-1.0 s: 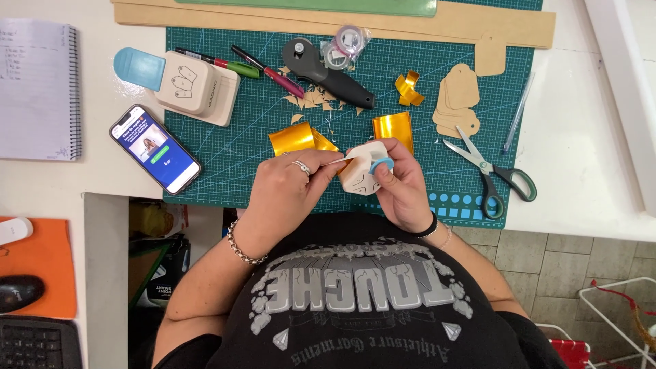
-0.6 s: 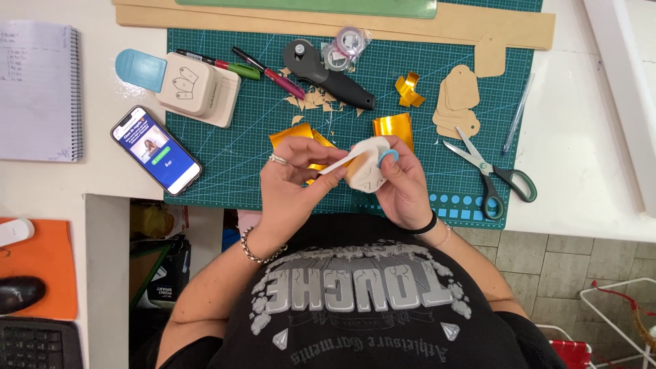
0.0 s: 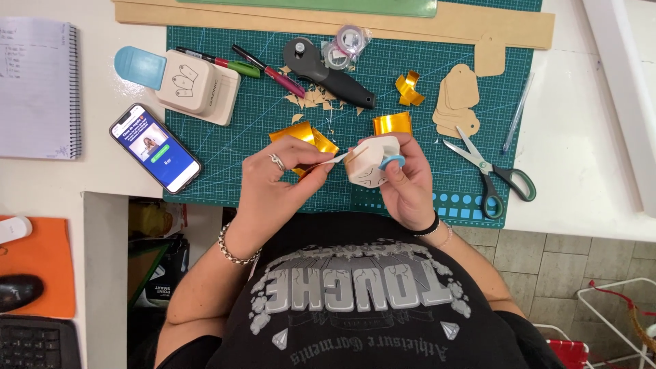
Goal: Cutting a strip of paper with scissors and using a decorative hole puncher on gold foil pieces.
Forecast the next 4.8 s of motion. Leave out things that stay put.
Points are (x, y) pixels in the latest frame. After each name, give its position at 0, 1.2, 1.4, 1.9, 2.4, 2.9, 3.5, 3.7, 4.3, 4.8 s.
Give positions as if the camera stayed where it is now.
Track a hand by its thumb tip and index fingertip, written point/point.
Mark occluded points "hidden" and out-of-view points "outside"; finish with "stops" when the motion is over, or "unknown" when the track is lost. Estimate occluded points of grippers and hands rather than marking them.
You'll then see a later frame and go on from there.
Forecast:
small white corner punch with blue button: (372, 162) (368, 172) (373, 171) (482, 142) (473, 148) (393, 159) (367, 165) stops
gold foil rectangle: (326, 164) (330, 164) (333, 163) (391, 132) (394, 126) stops
gold foil rectangle: (292, 135) (292, 135) (292, 135) (292, 135) (292, 135) (296, 144) (326, 149) (342, 154) (332, 161) (332, 160)
left hand: (332, 166)/(330, 158) (343, 168)/(344, 157) (339, 160)/(341, 136) (396, 133)/(401, 107) (312, 136)/(297, 123) (309, 166)/(288, 119) (331, 155)/(332, 127) (328, 155)/(346, 138) (337, 164)/(328, 145) (333, 153)/(332, 148)
right hand: (395, 159)/(382, 139) (380, 160)/(373, 153) (390, 158)/(375, 148) (526, 141)/(496, 124) (515, 145)/(489, 127) (426, 146)/(401, 135) (391, 154)/(375, 139) (395, 151)/(378, 137) (395, 158)/(380, 139) (391, 154)/(374, 142)

